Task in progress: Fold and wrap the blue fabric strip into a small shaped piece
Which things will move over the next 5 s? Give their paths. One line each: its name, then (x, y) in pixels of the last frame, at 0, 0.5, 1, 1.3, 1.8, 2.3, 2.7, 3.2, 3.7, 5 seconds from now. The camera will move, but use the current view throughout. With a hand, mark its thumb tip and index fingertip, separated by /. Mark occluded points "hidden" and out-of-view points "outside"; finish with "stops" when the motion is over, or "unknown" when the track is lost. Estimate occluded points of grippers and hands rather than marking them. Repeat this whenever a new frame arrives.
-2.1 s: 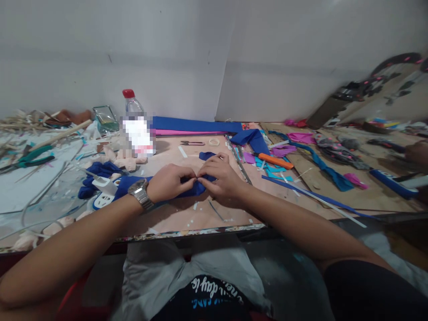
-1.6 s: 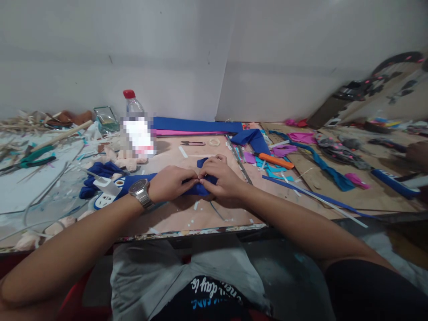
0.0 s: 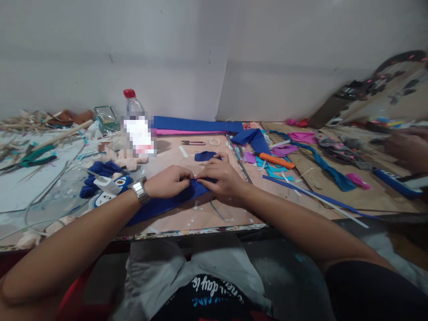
left hand: (187, 182)/(193, 187) (196, 177)/(192, 187) (194, 184)/(192, 188) (196, 180)/(194, 187) (195, 181)/(190, 187) (194, 182)/(193, 185) (195, 183)/(195, 184) (196, 185)/(197, 187) (198, 185)/(195, 189) (184, 178)/(191, 185)

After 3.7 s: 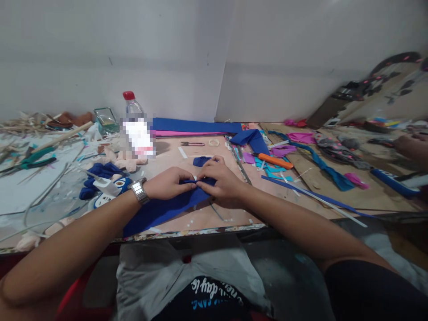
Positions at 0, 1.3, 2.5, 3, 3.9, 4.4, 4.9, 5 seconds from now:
left hand: (197, 185)/(194, 190) (183, 178)/(190, 185) (198, 180)/(192, 187) stops

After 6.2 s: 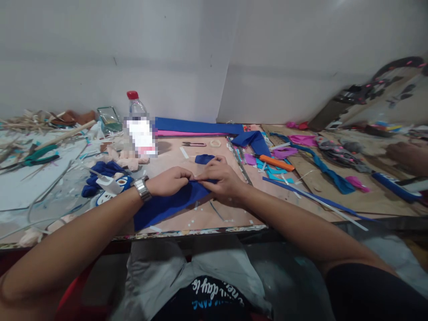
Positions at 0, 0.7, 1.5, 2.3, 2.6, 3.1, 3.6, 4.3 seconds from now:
left hand: (185, 182)/(192, 188) (185, 184)/(194, 188) (199, 181)/(192, 189) (197, 185)/(194, 189) stops

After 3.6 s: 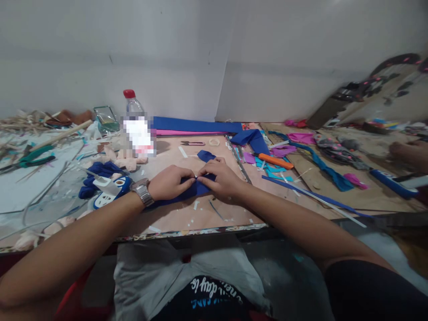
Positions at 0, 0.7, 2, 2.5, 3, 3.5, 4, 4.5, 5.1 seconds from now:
blue fabric strip: (191, 192) (186, 197) (183, 198) (183, 199) (183, 198) (184, 198) (185, 198) (190, 197) (188, 195)

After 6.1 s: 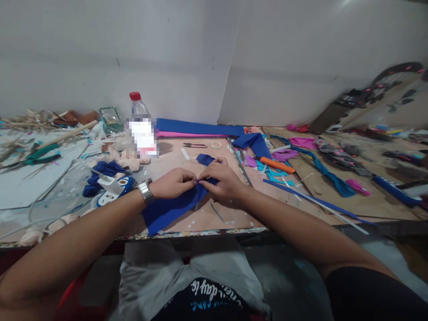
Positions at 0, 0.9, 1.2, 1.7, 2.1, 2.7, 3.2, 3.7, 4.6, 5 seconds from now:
blue fabric strip: (186, 199) (186, 197) (187, 197) (192, 197) (193, 193) (193, 193) (192, 194) (192, 193) (189, 196) (188, 198)

